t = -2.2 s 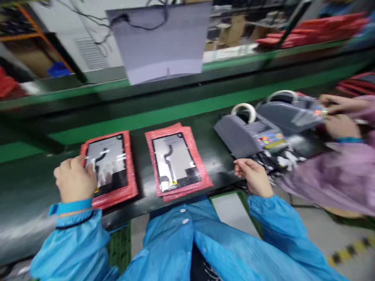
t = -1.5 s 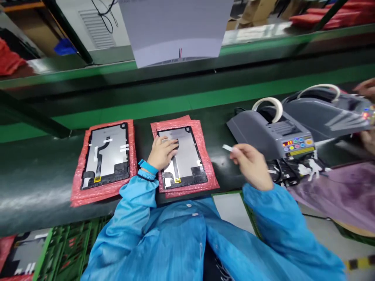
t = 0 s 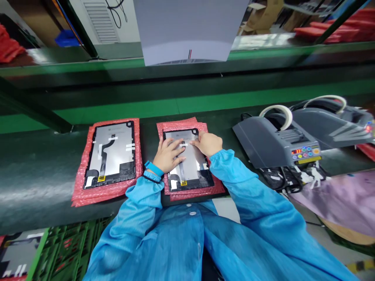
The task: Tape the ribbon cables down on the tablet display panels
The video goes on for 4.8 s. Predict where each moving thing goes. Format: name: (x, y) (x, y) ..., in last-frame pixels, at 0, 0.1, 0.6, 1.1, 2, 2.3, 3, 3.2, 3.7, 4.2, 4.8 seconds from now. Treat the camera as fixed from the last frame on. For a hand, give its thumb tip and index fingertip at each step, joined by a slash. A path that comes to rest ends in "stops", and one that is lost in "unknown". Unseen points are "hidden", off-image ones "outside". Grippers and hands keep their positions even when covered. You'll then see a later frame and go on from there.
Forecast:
white tape strip: hidden hidden (305, 166) (309, 167) (233, 158) (222, 152) (207, 156) (206, 156) (206, 156) (205, 156) (210, 156)
white tape strip: hidden hidden hidden (346, 168) (270, 142) (249, 136) (219, 141) (218, 141) (217, 141) (219, 141) (217, 147)
left hand: (186, 159)/(186, 149) (186, 159)/(186, 150) (188, 152)/(187, 145) (204, 154)/(201, 148) (224, 156)/(217, 160) (211, 152)/(208, 156) (201, 154)/(197, 158) (200, 155)/(196, 158) (200, 155)/(197, 160) (196, 154)/(194, 152) (200, 149)/(198, 153)
right hand: (190, 141)/(199, 140) (207, 143)/(212, 147) (307, 165)/(297, 169) (315, 167)/(314, 170) (232, 159)/(242, 151) (223, 154)/(232, 146) (208, 156)/(213, 147) (207, 155)/(212, 147) (207, 156)/(211, 147) (206, 154)/(213, 147) (210, 147)/(211, 150)

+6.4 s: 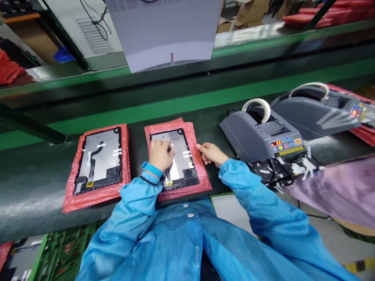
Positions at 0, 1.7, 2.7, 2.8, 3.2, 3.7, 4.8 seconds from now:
tablet display panel on pink bubble wrap: (174, 159) (182, 157) (99, 155) (103, 160) (101, 165) (95, 164) (95, 164)
white tape strip: hidden hidden hidden hidden hidden (270, 171) (169, 143)
left hand: (173, 150)/(170, 148) (159, 181)/(158, 184) (68, 161)/(73, 159) (77, 163)/(79, 162) (74, 168)/(75, 160) (158, 161)/(162, 156) (173, 159)/(172, 146)

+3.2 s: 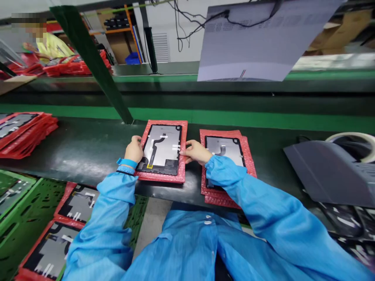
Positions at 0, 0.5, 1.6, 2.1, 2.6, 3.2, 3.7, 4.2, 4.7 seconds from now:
white tape strip: hidden outside (222, 150) stops
white tape strip: hidden hidden hidden hidden hidden outside outside (368, 204) (263, 166)
white tape strip: hidden hidden hidden hidden hidden hidden outside outside (287, 156)
left hand: (139, 145)/(140, 139) (223, 163)/(224, 160) (226, 166)/(224, 154) (226, 167)/(225, 155) (224, 166)/(223, 155) (224, 160)/(226, 151) (243, 160)/(241, 153) (275, 172)/(268, 167) (256, 164)/(252, 168)
right hand: (179, 155)/(183, 147) outside/(365, 220) (225, 149)/(224, 152) (223, 148)/(223, 152) (232, 149)/(241, 154) outside outside (370, 207)/outside (273, 168)/(287, 163)

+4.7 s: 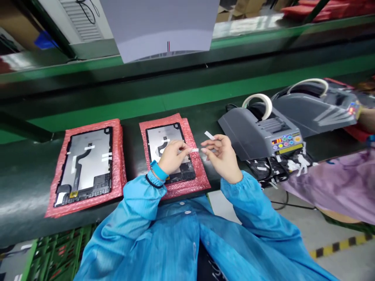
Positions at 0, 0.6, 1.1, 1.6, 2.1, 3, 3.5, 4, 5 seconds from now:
white tape strip: (194, 150) (187, 146) (187, 147) (185, 150) (106, 156) stops
white tape strip: (209, 135) (194, 132) (194, 134) (192, 136) (192, 137) (184, 146) (184, 147) (184, 147) (106, 152)
left hand: (190, 149)/(187, 154) (182, 146)/(180, 150) (181, 147)/(180, 151) (182, 149)/(180, 153) (178, 148)/(177, 147) (179, 144)/(178, 149) (180, 146)/(177, 150) (180, 146)/(177, 146) (147, 162)/(148, 163)
right hand: (200, 150)/(211, 141) (189, 145)/(198, 136) (187, 146)/(197, 137) (188, 149)/(194, 139) (188, 145)/(195, 140) (186, 145)/(188, 146) (185, 146)/(187, 148) (192, 154)/(182, 146) (183, 147)/(185, 146)

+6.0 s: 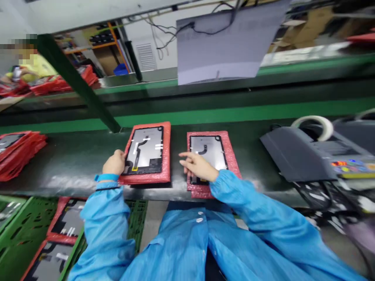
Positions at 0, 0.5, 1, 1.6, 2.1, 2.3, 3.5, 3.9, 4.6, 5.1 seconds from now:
white tape strip: hidden (356, 183) (233, 147) (207, 148) stops
white tape strip: hidden hidden hidden hidden hidden hidden (349, 182) (266, 169) (230, 155) (225, 160)
white tape strip: hidden hidden hidden hidden hidden hidden outside (291, 157) (241, 142) (234, 147)
left hand: (125, 155)/(124, 157) (210, 154)/(210, 153) (205, 156)/(208, 153) (207, 159)/(208, 153) (207, 160)/(208, 153) (206, 159)/(207, 153) (218, 153)/(216, 151) (249, 165)/(245, 163) (226, 155)/(223, 158) (223, 158)/(220, 162)
right hand: (181, 162)/(181, 158) (361, 181)/(349, 189) (236, 150)/(237, 154) (211, 147)/(209, 150) (208, 146)/(215, 146) (237, 151)/(238, 158) (357, 181)/outside (274, 171)/(291, 167) (232, 153)/(242, 148) (230, 160)/(234, 152)

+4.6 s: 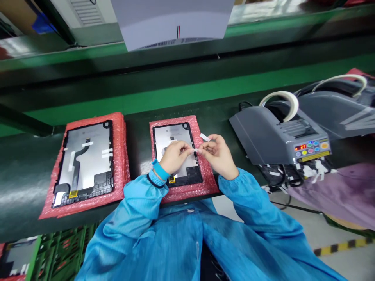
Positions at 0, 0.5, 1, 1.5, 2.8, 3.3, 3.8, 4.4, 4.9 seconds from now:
tablet display panel on pink bubble wrap: (177, 155) (177, 155) (177, 155) (177, 155) (177, 155) (177, 155) (177, 154) (180, 157) (179, 162)
white tape strip: (204, 137) (200, 139) (199, 140) (196, 147) (192, 149) stops
left hand: (192, 149)/(190, 153) (190, 151)/(188, 155) (190, 152)/(186, 155) (191, 146)/(189, 147) (187, 147)/(186, 151) (187, 148)/(185, 147) (154, 159)/(154, 160) (159, 160)/(156, 162) (155, 168)/(157, 168)
right hand: (197, 150)/(208, 140) (197, 152)/(202, 142) (196, 152)/(201, 143) (199, 146)/(199, 148) (194, 148)/(195, 151) (201, 155)/(192, 148) (199, 148)/(197, 149) (191, 150)/(193, 145) (194, 155)/(191, 142)

